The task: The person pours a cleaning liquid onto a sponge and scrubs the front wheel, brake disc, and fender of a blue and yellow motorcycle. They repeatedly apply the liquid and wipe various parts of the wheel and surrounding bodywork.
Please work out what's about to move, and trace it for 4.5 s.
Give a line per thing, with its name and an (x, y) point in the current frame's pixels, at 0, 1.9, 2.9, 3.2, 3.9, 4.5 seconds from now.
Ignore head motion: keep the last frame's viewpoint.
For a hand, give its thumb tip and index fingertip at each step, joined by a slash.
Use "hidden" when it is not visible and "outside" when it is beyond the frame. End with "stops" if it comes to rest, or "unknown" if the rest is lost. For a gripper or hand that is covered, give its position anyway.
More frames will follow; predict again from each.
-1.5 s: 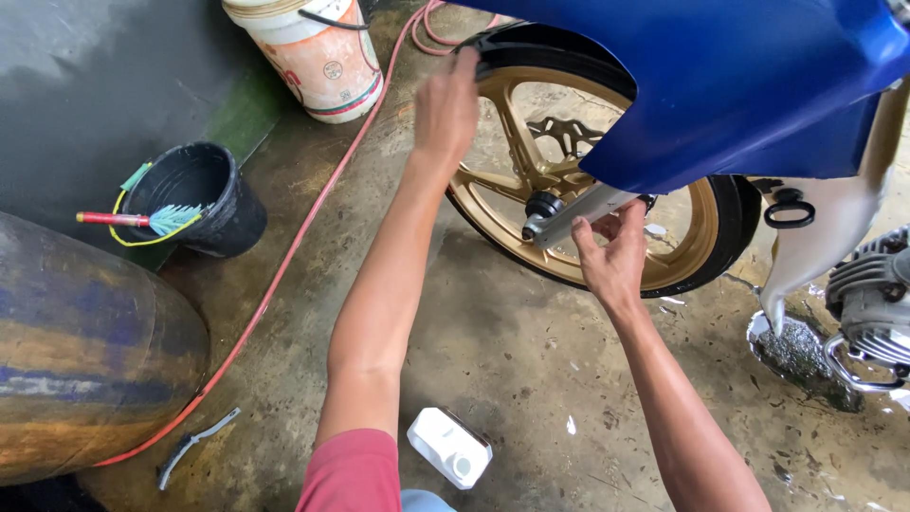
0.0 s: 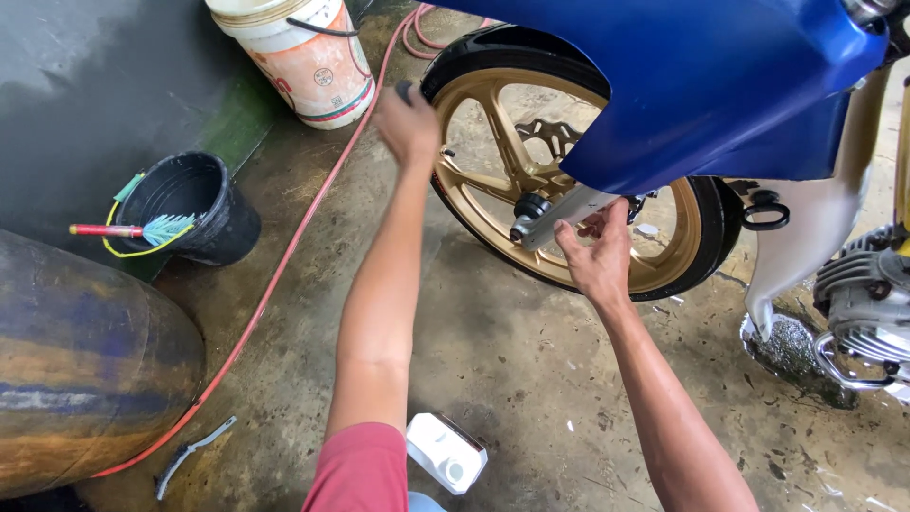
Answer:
round black sponge: (404, 94) (693, 212) (564, 276) (606, 239) (642, 265) (699, 255)
left hand: (415, 91)/(413, 93) (681, 245)/(676, 202) (578, 299)/(558, 264) (625, 261)/(599, 227) (652, 291)/(647, 255) (698, 295)/(704, 248)
right hand: (560, 223)/(588, 201) (680, 344)/(682, 328) (758, 366)/(764, 350) (733, 372)/(735, 357) (715, 370)/(717, 356) (723, 377)/(724, 362)

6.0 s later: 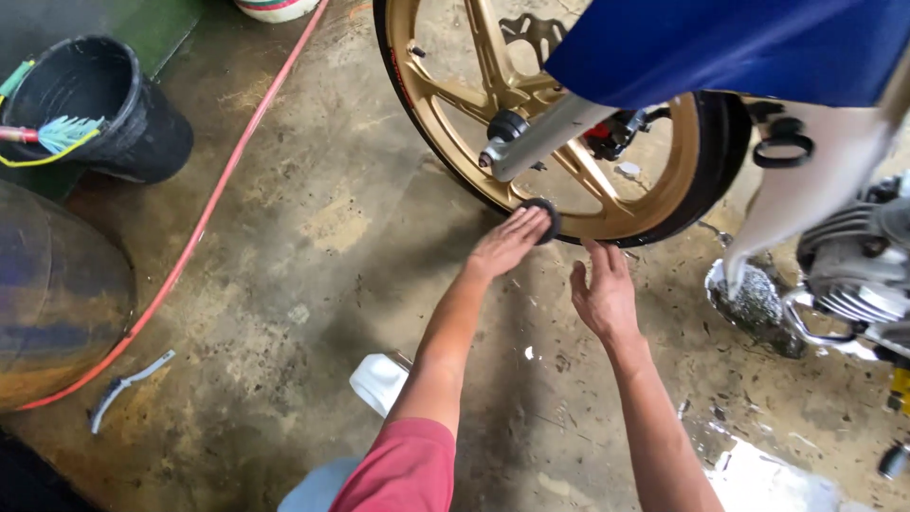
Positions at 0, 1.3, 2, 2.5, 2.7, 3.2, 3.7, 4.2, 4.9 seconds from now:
round black sponge: (539, 220) outside (518, 82) (517, 61) (496, 96) (488, 121) (527, 69) (475, 65) (512, 218)
left hand: (529, 242)/(547, 221) (447, 18)/outside (504, 115)/(532, 78) (524, 95)/(536, 71) (478, 105)/(496, 90) (488, 120)/(496, 111) (526, 111)/(542, 75) (473, 72)/(475, 62) (500, 201)/(514, 187)
right hand: (583, 265)/(584, 241) (538, 264)/(537, 238) (554, 291)/(552, 265) (567, 300)/(566, 274) (574, 304)/(574, 279) (568, 310)/(568, 283) (569, 314)/(569, 286) (574, 320)/(575, 293) (517, 228)/(546, 182)

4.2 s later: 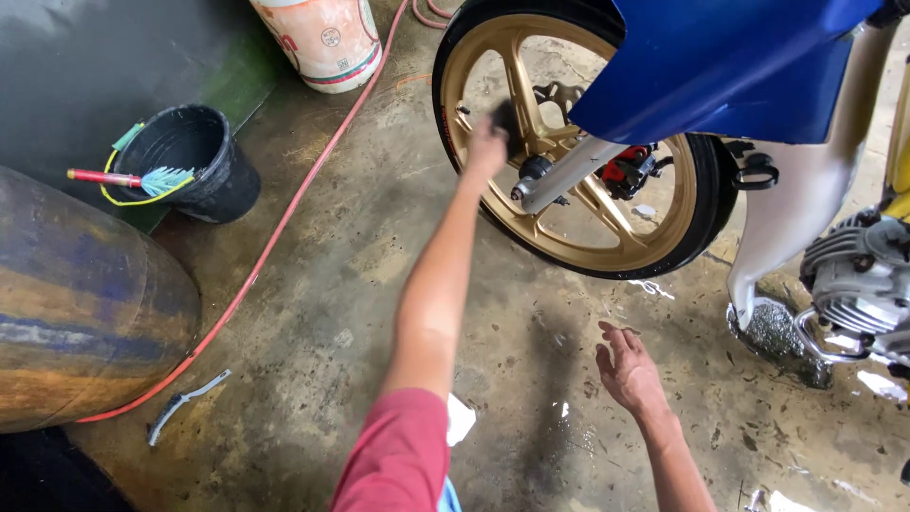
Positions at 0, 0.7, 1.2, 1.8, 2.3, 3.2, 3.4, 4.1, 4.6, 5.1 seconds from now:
round black sponge: (505, 127) (538, 252) (599, 178) (601, 178) (577, 238) (496, 256) (546, 239) (626, 169) (640, 183) (516, 186)
left hand: (503, 132)/(504, 124) (527, 238)/(539, 227) (497, 252)/(494, 242) (471, 257)/(469, 248) (495, 255)/(493, 246) (454, 259)/(451, 253) (453, 259)/(450, 253) (453, 256)/(453, 249) stops
right hand: (598, 352)/(598, 325) (544, 259)/(568, 221) (584, 191)/(585, 169) (593, 197)/(590, 178) (574, 236)/(575, 242) (505, 253)/(504, 252) (544, 241)/(540, 238) (612, 191)/(650, 152) (629, 209)/(640, 176) (531, 187)/(502, 184)

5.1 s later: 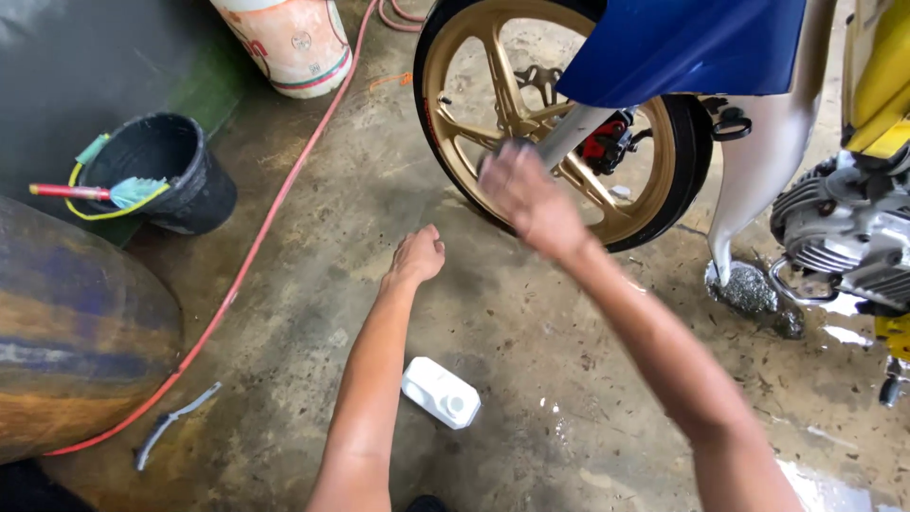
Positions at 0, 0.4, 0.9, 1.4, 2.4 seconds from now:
round black sponge: (508, 161) (513, 176) (530, 186) (492, 343) (805, 312)
white plastic jug: (441, 393) (441, 393) (441, 393) (448, 397) (708, 338)
left hand: (443, 244)/(440, 234) (453, 242)/(450, 232) (457, 408)/(465, 356) (430, 395)/(438, 374) (709, 303)/(698, 287)
right hand: (521, 161)/(495, 158) (504, 204)/(492, 186) (531, 217)/(511, 205) (493, 341)/(488, 338) (792, 346)/(818, 314)

